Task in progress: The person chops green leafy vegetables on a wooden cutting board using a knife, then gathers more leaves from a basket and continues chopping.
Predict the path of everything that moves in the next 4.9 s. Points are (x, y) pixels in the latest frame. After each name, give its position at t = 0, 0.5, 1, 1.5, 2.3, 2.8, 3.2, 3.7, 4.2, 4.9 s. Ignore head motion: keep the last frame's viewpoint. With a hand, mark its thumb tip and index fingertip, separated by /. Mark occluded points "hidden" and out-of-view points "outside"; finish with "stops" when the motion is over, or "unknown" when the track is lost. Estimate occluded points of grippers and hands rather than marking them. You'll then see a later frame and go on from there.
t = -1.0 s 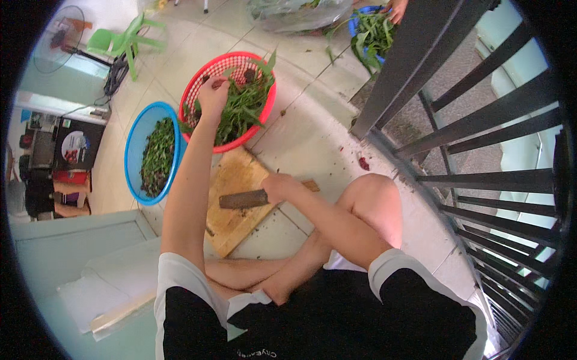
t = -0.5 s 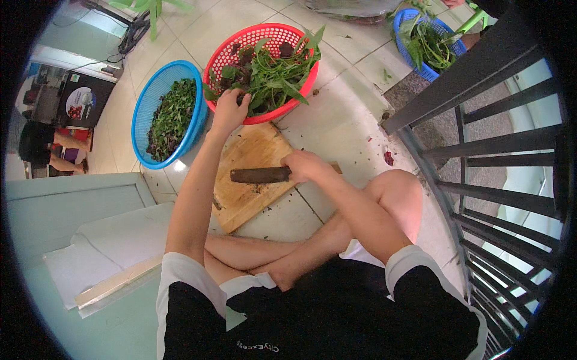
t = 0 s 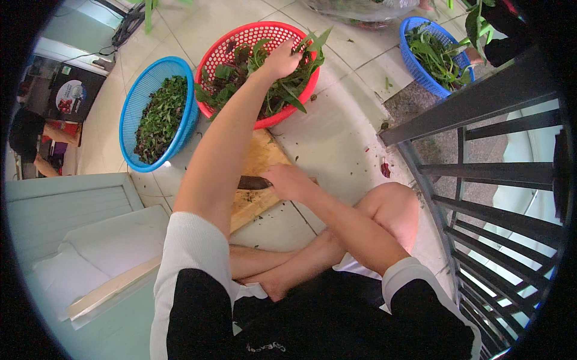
bunch of leafy green stems: hidden hidden hidden hidden (230, 64) (228, 91) (279, 239) (303, 160) (302, 166) (314, 157)
left hand: (298, 52)/(294, 39) (298, 60)/(284, 66) (265, 72)/(261, 68) (261, 73)/(257, 70) (227, 49)/(232, 43) (174, 102)/(187, 91) (237, 223)/(249, 215) (274, 61)/(266, 63) (261, 66)/(252, 67) (256, 68)/(254, 77)
right hand: (274, 185)/(268, 183) (272, 186)/(268, 182) (268, 185)/(263, 184) (273, 187)/(266, 179) (271, 184)/(268, 182) (263, 191)/(256, 182) (243, 179)/(222, 169) (277, 132)/(275, 146) (281, 120)/(278, 135) (299, 111)/(296, 123)

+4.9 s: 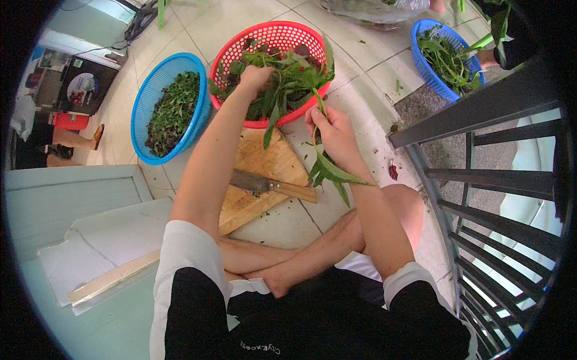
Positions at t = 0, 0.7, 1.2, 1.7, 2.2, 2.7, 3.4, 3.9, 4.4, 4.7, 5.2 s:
bunch of leafy green stems: (325, 157) (325, 157) (326, 158) (328, 154) (328, 153) (331, 148) (336, 154) (299, 226) (309, 219) (334, 192) (335, 188)
leafy green sprigs: hidden hidden hidden (291, 85) (285, 81) (287, 89) (193, 291) (283, 292) hidden hidden hidden
left hand: (271, 67)/(270, 76) (278, 58)/(274, 63) (281, 77)/(266, 72) (283, 68)/(270, 60) (271, 60)/(268, 59) (267, 60)/(266, 56) (195, 108)/(205, 94) (286, 190)/(284, 164) (301, 186)/(298, 145) (303, 88)/(300, 83) (296, 80)/(281, 82)
right hand: (312, 111)/(308, 122) (314, 110)/(311, 120) (315, 110)/(312, 121) (317, 107)/(314, 118) (316, 106)/(313, 117) (321, 100)/(315, 110) (334, 97)/(320, 100) (296, 180)/(281, 163) (300, 184)/(300, 170) (338, 156)/(333, 158) (343, 148)/(337, 151)

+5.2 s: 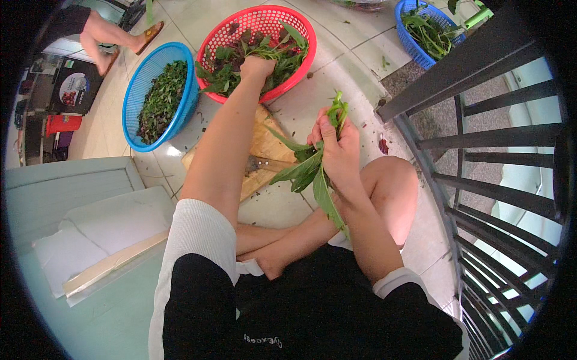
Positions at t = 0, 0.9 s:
bunch of leafy green stems: (316, 157) (328, 151)
long-stemmed leafy green sprig: (266, 54) (225, 118)
left hand: (275, 61)/(260, 65) (213, 133)/(218, 127)
right hand: (321, 116)/(315, 120) (331, 106)/(324, 119)

